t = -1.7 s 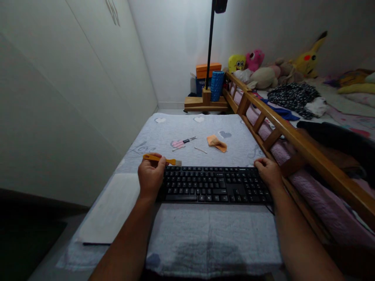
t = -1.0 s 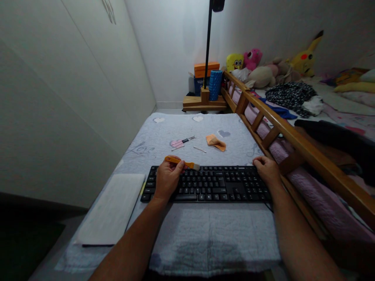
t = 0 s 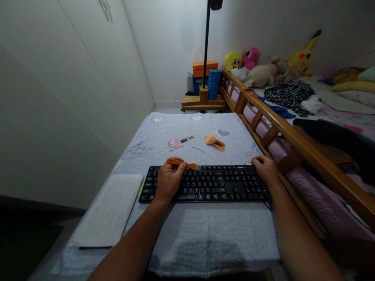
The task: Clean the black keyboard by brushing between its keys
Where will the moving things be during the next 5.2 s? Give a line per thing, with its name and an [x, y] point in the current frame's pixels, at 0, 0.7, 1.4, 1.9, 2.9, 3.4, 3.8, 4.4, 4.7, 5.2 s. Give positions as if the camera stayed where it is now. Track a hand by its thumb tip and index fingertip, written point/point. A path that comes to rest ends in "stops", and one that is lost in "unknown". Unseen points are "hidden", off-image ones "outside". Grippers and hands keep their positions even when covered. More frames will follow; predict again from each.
small orange-handled brush: [185, 165] [155, 163] [167, 164] [137, 161] [135, 163] [130, 163] [158, 163] [137, 162] [156, 162] [141, 161]
left hand: [187, 162]/[183, 163] [157, 161]/[156, 160] [169, 162]/[168, 162] [140, 161]/[141, 160] [136, 162]/[135, 159] [134, 162]/[136, 159] [160, 159]/[158, 159] [139, 160]/[140, 158] [158, 159]/[156, 159] [144, 158]/[142, 157]

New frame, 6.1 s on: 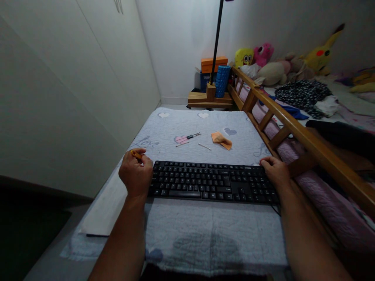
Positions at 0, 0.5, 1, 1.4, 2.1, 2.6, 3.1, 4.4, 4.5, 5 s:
small orange-handled brush: [139, 157] [141, 158] [161, 158] [141, 157] [159, 159] [146, 156] [169, 163] [170, 163] [171, 163] [148, 163]
left hand: [144, 157]/[146, 154] [144, 157]/[145, 153] [163, 155]/[161, 155] [145, 156]/[146, 153] [161, 156]/[160, 155] [149, 154]/[148, 153] [172, 160]/[169, 160] [173, 160]/[170, 159] [173, 161]/[170, 161] [149, 160]/[148, 159]

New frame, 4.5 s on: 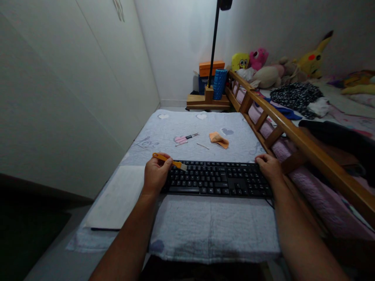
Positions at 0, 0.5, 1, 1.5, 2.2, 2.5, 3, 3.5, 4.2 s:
small orange-handled brush: [171, 161] [149, 161] [140, 161] [172, 165] [150, 164] [140, 163] [162, 165] [150, 164] [160, 164]
left hand: [173, 158]/[170, 158] [150, 158]/[149, 157] [144, 159]/[137, 153] [176, 163]/[170, 162] [151, 161]/[148, 158] [142, 162]/[139, 153] [165, 162]/[161, 160] [151, 161]/[149, 160] [163, 159]/[159, 160]

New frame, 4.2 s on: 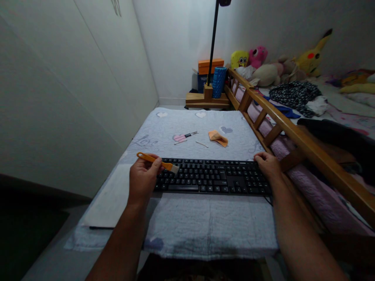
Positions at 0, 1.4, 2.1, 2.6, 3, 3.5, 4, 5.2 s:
small orange-handled brush: [159, 162] [142, 169] [164, 170] [153, 170] [132, 171] [151, 171] [168, 175] [134, 174]
left hand: [162, 158]/[158, 158] [147, 165]/[143, 167] [169, 166]/[165, 167] [156, 167]/[153, 169] [136, 167]/[132, 169] [155, 167]/[150, 168] [171, 171]/[168, 172] [139, 170]/[135, 171]

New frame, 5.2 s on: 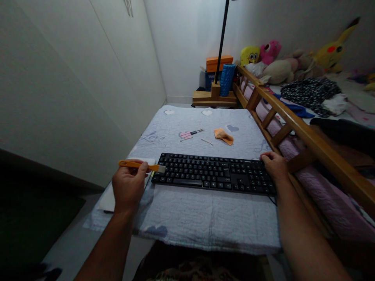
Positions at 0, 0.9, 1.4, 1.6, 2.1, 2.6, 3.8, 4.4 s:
small orange-handled brush: [143, 166] [145, 168] [133, 167] [151, 168] [137, 167] [138, 167] [150, 172] [130, 171]
left hand: [147, 163]/[143, 164] [148, 165]/[145, 167] [140, 164]/[135, 166] [155, 165]/[150, 165] [142, 163]/[138, 165] [144, 163]/[140, 165] [154, 169]/[150, 170] [136, 167]/[132, 170]

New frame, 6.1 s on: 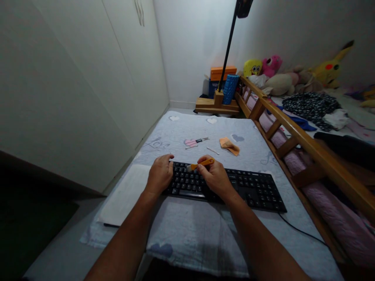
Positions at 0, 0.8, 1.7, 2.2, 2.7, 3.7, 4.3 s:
small orange-handled brush: [201, 164] [201, 166] [205, 162] [210, 161] [221, 162] [231, 162] [231, 163]
right hand: [198, 165]/[197, 166] [199, 166]/[199, 169] [203, 161]/[203, 164] [208, 160]/[207, 162] [223, 160]/[220, 163] [232, 159]/[228, 161] [230, 160]/[228, 163]

